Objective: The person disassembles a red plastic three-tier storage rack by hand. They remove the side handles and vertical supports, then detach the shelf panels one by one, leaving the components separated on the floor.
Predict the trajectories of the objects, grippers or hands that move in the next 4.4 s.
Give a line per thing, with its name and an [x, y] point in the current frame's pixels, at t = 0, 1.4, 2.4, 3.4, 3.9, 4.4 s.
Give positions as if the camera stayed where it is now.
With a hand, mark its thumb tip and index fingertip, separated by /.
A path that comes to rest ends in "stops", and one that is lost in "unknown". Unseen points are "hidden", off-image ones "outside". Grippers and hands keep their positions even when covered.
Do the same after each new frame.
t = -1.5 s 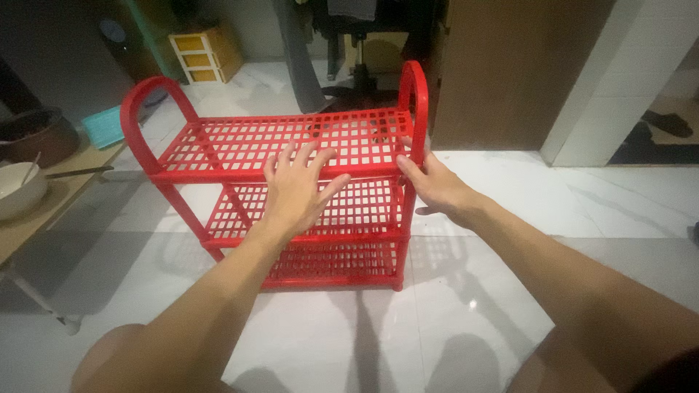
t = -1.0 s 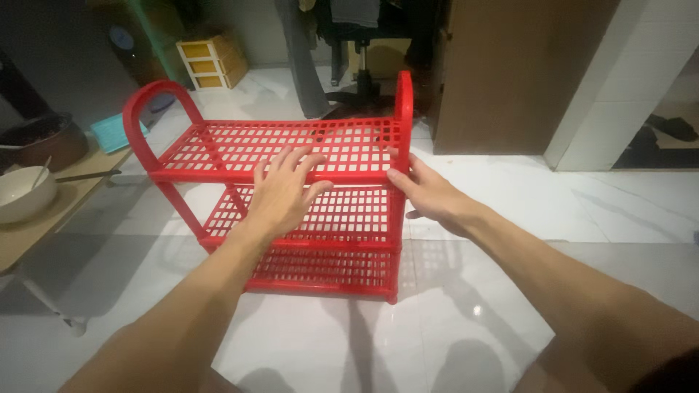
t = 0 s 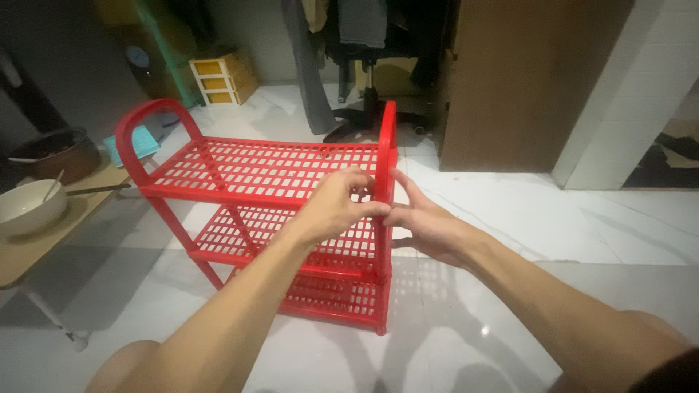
red plastic three-tier rack: [280, 222] [276, 217] [282, 230] [279, 235] [298, 233] [312, 235]
red U-shaped rack handle: [388, 135] [384, 132] [397, 143] [396, 144] [416, 125] [461, 207]
red plastic support tube: [380, 247] [376, 244] [385, 260] [386, 262] [365, 240] [328, 244]
left hand: [387, 212]/[378, 198] [376, 217]/[347, 211] [372, 209]/[397, 243] [373, 210]/[398, 244] [388, 193]/[390, 197] [380, 207]/[369, 217]
right hand: [383, 220]/[395, 171] [377, 181]/[375, 173] [371, 157]/[374, 178] [379, 153]/[377, 183] [393, 125]/[393, 147] [408, 164]/[432, 202]

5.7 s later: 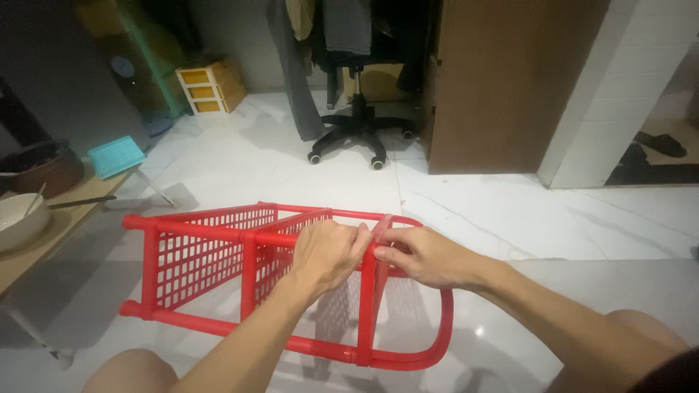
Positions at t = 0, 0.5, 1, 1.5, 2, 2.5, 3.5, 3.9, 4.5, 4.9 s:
red plastic three-tier rack: [282, 277] [283, 278] [280, 278] [276, 276] [275, 273] [285, 237] [285, 220] [285, 220] [283, 216] [284, 212]
red U-shaped rack handle: [447, 306] [444, 290] [441, 287] [437, 294] [440, 293] [450, 252] [463, 205] [459, 190] [462, 170] [463, 172]
red plastic support tube: [308, 242] [303, 237] [297, 238] [295, 234] [297, 231] [321, 189] [331, 159] [333, 155] [332, 148] [336, 147]
left hand: [365, 227]/[348, 252] [352, 216]/[340, 240] [348, 223]/[336, 239] [350, 221]/[337, 237] [351, 210]/[337, 233] [371, 271]/[359, 250] [378, 262]/[356, 251] [384, 248]/[360, 240] [375, 237]/[366, 218] [376, 237]/[363, 222]
right hand: [377, 252]/[378, 258] [369, 238]/[372, 239] [363, 240]/[366, 241] [362, 243]/[362, 241] [375, 245]/[378, 248] [389, 193]/[391, 204] [403, 159]/[401, 139] [415, 173]/[418, 116] [391, 246]/[388, 219] [390, 250]/[395, 227]

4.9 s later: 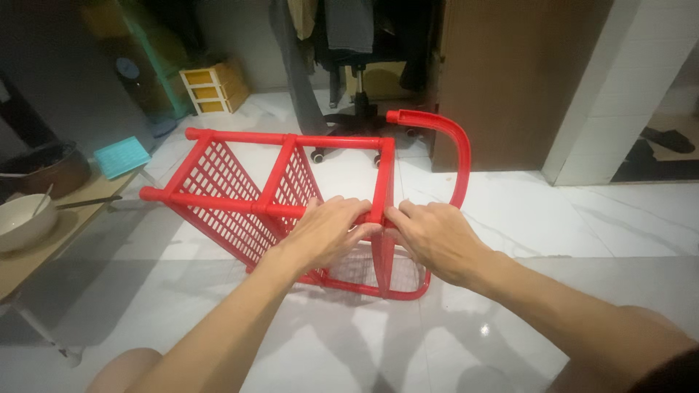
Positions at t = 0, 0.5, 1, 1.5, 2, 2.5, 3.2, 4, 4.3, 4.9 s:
red plastic three-tier rack: [288, 205] [288, 205] [286, 206] [285, 209] [282, 209] [279, 211] [263, 211] [263, 228] [267, 219] [274, 221]
red U-shaped rack handle: [463, 166] [461, 190] [463, 186] [464, 183] [464, 181] [460, 173] [428, 235] [418, 336] stops
red plastic support tube: [339, 142] [339, 141] [337, 142] [337, 142] [335, 142] [331, 144] [311, 150] [307, 165] [317, 148] [325, 151]
left hand: [378, 230]/[366, 216] [378, 232]/[368, 216] [380, 238]/[368, 226] [380, 231]/[371, 217] [379, 229]/[368, 218] [380, 231]/[368, 215] [371, 240]/[350, 229] [376, 245]/[370, 225] [382, 227]/[376, 213] [386, 228]/[382, 213]
right hand: [392, 243]/[396, 220] [385, 238]/[392, 221] [386, 243]/[390, 224] [388, 237]/[394, 221] [389, 233]/[392, 215] [393, 235]/[389, 215] [416, 223]/[417, 222] [428, 225]/[417, 233] [387, 206]/[388, 209] [390, 207]/[392, 217]

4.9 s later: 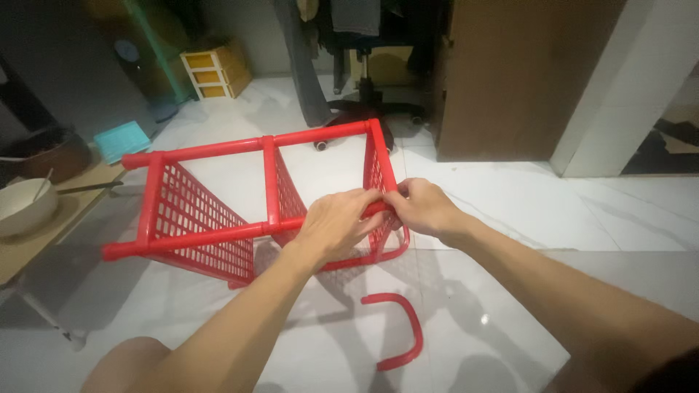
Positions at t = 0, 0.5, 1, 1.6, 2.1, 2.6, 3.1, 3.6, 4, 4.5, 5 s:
red plastic three-tier rack: [268, 207] [266, 204] [266, 203] [262, 201] [263, 203] [264, 220] [267, 243] [274, 258] [282, 262] [288, 265] [287, 267]
red plastic support tube: [320, 134] [318, 130] [319, 131] [315, 129] [318, 134] [318, 152] [317, 176] [323, 194] [332, 217] [337, 221] [335, 223]
left hand: [383, 216]/[379, 200] [380, 210]/[372, 196] [378, 214]/[376, 196] [379, 215]/[373, 199] [383, 222]/[367, 205] [363, 152]/[349, 138] [370, 164]/[366, 173] [375, 185]/[374, 185] [383, 210]/[386, 204] [390, 214]/[381, 212] [391, 215]/[385, 210]
right hand: [388, 194]/[390, 205] [382, 181]/[384, 194] [379, 179]/[383, 203] [379, 179]/[386, 195] [382, 188]/[387, 205] [389, 209]/[391, 222] [386, 242]/[394, 250] [392, 239]/[404, 228] [389, 223]/[398, 212] [393, 222]/[403, 240] [391, 224]/[395, 236]

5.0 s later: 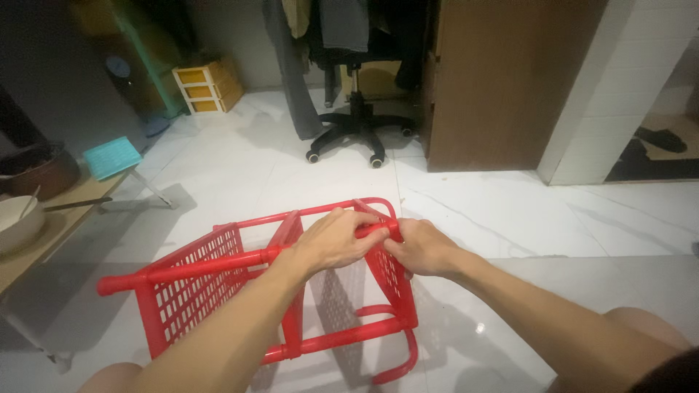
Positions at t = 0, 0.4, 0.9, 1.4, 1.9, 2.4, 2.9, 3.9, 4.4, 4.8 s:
red plastic three-tier rack: [282, 286] [282, 286] [280, 288] [280, 287] [275, 282] [287, 279] [288, 280] [315, 270] [332, 271] [333, 273]
red plastic support tube: [330, 240] [331, 241] [331, 240] [331, 239] [326, 232] [340, 228] [341, 229] [367, 207] [384, 213] [388, 220]
left hand: [385, 232]/[380, 226] [385, 233]/[381, 226] [384, 232]/[381, 224] [385, 229]/[378, 223] [384, 227]/[378, 210] [349, 242]/[331, 226] [314, 240]/[281, 220] [324, 231]/[306, 213] [337, 247]/[307, 232] [334, 244]/[322, 223]
right hand: [385, 240]/[389, 252] [387, 242]/[387, 246] [385, 238]/[382, 240] [388, 237]/[387, 242] [388, 230]/[386, 239] [399, 227]/[392, 224] [399, 227]/[400, 222] [355, 236]/[351, 203] [349, 233]/[349, 217] [340, 231]/[342, 220]

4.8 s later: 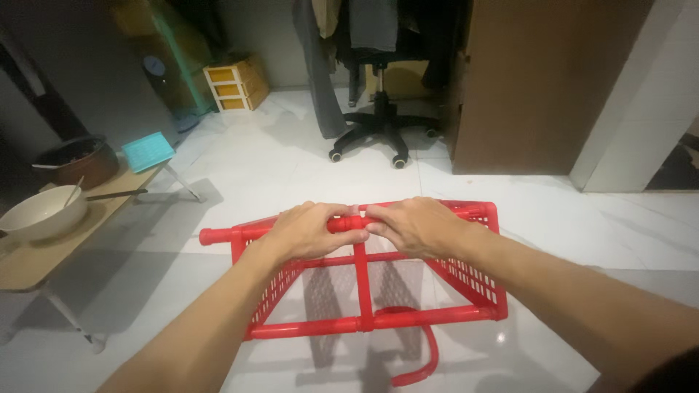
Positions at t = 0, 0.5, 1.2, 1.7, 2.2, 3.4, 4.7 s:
red plastic three-tier rack: [360, 269] [359, 272] [361, 272] [359, 270] [359, 274] [359, 271] [320, 231]
red plastic support tube: [417, 218] [418, 232] [419, 234] [418, 231] [418, 233] [413, 226] [422, 248]
left hand: [363, 240]/[349, 219] [364, 248]/[345, 243] [370, 249]/[345, 251] [366, 248]/[343, 254] [366, 248]/[342, 255] [365, 252]/[339, 254] [324, 179]/[303, 185]
right hand: [369, 227]/[370, 217] [381, 250]/[402, 249] [390, 249]/[403, 249] [392, 244]/[405, 241] [388, 246]/[404, 240] [390, 237]/[400, 237] [398, 209]/[398, 241]

